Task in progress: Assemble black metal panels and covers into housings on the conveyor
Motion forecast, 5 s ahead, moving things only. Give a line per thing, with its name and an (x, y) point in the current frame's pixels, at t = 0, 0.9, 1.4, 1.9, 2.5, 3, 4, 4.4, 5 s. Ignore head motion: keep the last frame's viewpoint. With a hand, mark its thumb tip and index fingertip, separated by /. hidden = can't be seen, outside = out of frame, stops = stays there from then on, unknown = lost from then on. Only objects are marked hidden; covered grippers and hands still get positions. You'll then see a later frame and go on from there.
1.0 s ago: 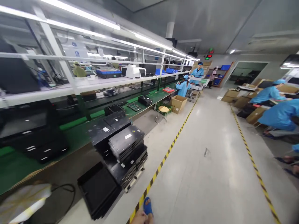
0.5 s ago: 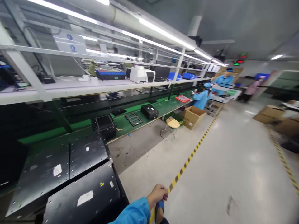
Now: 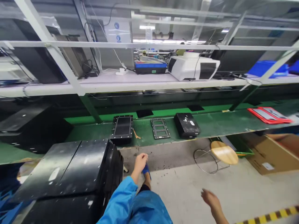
glossy black sheet: (145, 113) (141, 114) (149, 104) (163, 121) (163, 123) stops
black slotted metal frame: (160, 128) (160, 128) (160, 128) (160, 128) (160, 128) (160, 128) (158, 134) (158, 131) (160, 134)
left hand: (149, 157)/(150, 158) (138, 115)/(135, 110) (145, 104)/(142, 106) (160, 123)/(158, 128) (159, 126)/(157, 130) (159, 131)/(158, 132) (158, 139)/(156, 140) unknown
right hand: (196, 173)/(196, 177) (163, 132)/(163, 135) (160, 121)/(160, 123) (167, 118)/(167, 122) (163, 122)/(163, 125) (162, 123)/(163, 124) (167, 139)/(170, 137) (168, 142)/(169, 140) (169, 138)/(170, 136)

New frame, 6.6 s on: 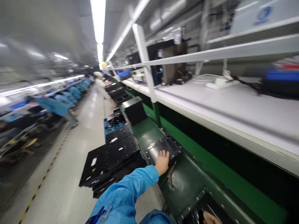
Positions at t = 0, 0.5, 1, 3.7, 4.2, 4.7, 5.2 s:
black metal cover with small stickers: (163, 151) (190, 202) (197, 221) hidden hidden hidden hidden
left hand: (163, 162)/(165, 152) (182, 187)/(180, 184) (185, 203)/(185, 199) unknown
right hand: (199, 210)/(199, 211) (206, 212)/(205, 217) outside unknown

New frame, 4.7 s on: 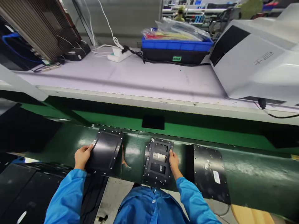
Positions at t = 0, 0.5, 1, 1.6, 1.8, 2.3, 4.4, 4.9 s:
black slotted metal frame: hidden (155, 156) (157, 151) (171, 168) (171, 168) (171, 168) hidden hidden
glossy black sheet: (153, 122) (153, 122) (148, 123) (155, 136) (158, 152) (157, 162) hidden hidden
left hand: (92, 146)/(92, 149) (123, 133)/(123, 132) (145, 126)/(136, 122) (146, 146)/(142, 146) (152, 170)/(146, 169) (145, 171)/(140, 169) unknown

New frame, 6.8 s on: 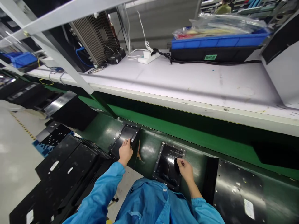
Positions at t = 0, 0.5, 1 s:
black metal cover with white label: (124, 141) (167, 161) (169, 168)
left hand: (129, 146)/(128, 139) (160, 155)/(158, 154) (159, 161)/(157, 158)
right hand: (178, 160)/(176, 160) (182, 162)/(175, 165) (183, 171)/(182, 171)

